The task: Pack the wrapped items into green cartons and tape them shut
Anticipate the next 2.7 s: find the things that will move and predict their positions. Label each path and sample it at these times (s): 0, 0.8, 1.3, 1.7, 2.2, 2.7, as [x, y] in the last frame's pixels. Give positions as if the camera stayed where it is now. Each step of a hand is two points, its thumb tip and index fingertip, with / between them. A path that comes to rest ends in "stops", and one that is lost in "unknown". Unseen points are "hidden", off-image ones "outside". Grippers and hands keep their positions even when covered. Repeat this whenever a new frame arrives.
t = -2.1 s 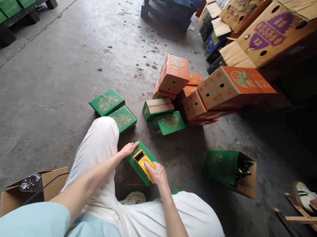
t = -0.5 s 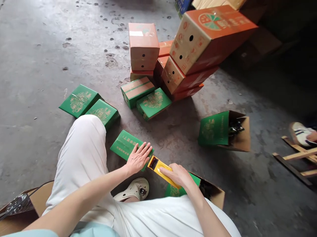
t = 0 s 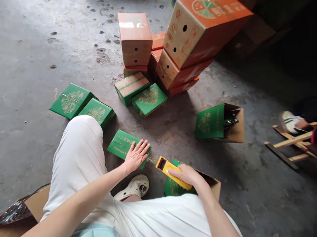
yellow tape dispenser: [162, 161] [163, 152] [155, 150] [147, 153] [157, 158] [156, 156]
green printed carton: [128, 149] [130, 150] [133, 142] stops
left hand: [146, 154]/[150, 144] [132, 163]/[143, 142] [133, 136]/[133, 136] [137, 142]/[135, 143] [120, 130]/[120, 132] [125, 130]/[125, 129]

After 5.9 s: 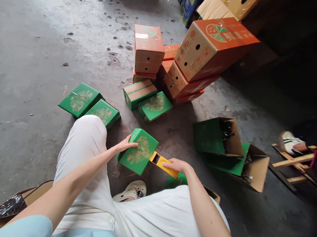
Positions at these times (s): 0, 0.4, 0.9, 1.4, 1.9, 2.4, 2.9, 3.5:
yellow tape dispenser: [163, 164] [157, 162] [141, 149] [139, 149] [139, 140] [149, 147] [157, 153] [159, 156]
green printed carton: [138, 151] [133, 148] [128, 142] [127, 141] [129, 138] [130, 138] [129, 136] [127, 135]
left hand: [136, 142]/[133, 135] [136, 141]/[127, 131] [124, 129]/[120, 126] [127, 140]/[126, 131] [125, 140]/[121, 130] [126, 137]/[124, 128] [123, 133]/[122, 124] [130, 130]/[119, 120]
right hand: [162, 164]/[166, 169] [156, 162]/[160, 167] [142, 151]/[144, 155] [140, 149]/[142, 155] [137, 138]/[142, 145] [148, 148]/[154, 153] [156, 153]/[161, 160] [160, 158]/[161, 163]

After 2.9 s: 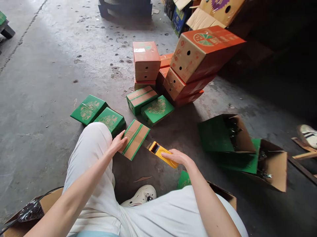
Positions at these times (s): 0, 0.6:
left hand: [128, 137]/[126, 129] [134, 134]/[123, 125]

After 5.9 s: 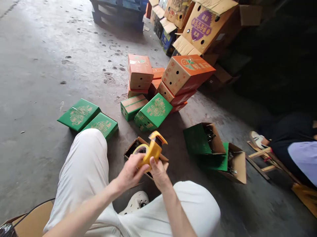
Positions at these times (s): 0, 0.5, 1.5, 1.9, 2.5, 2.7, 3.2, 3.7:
yellow tape dispenser: [150, 151] [178, 164] [173, 157] stops
left hand: [146, 165]/[147, 158] [134, 145]/[138, 140] [133, 160]/[138, 149] [134, 158]/[134, 156] [148, 171]/[150, 163] [142, 164]/[143, 165] [146, 171]/[148, 168] [151, 174]/[152, 175]
right hand: [155, 155]/[148, 147] [187, 165]/[180, 157] [164, 163]/[169, 155] [166, 160]/[170, 153] stops

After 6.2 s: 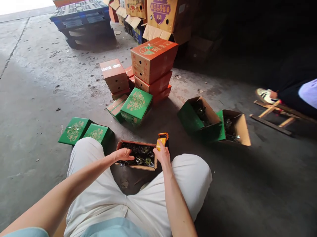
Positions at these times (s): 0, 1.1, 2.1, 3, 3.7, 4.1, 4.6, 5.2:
left hand: [134, 156]/[133, 154] [139, 150]/[139, 151] [150, 161]/[151, 158] [145, 161]/[150, 163] [134, 162]/[141, 151] [136, 157]/[141, 147] [142, 157]/[146, 151] [138, 151]/[141, 145]

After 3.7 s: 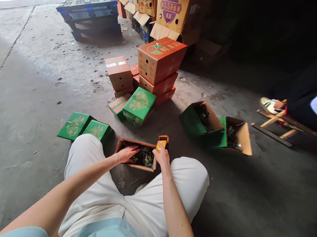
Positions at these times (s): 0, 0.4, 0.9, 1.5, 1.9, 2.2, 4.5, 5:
yellow tape dispenser: [162, 144] [163, 145] [162, 144] [162, 145] [163, 145] [162, 151] hidden [159, 160]
left hand: [133, 162]/[141, 151] [135, 157]/[141, 148] [142, 157]/[146, 152] [138, 151]/[141, 146] [137, 156]/[140, 145] [122, 143]/[125, 138] [131, 139]/[128, 137] unknown

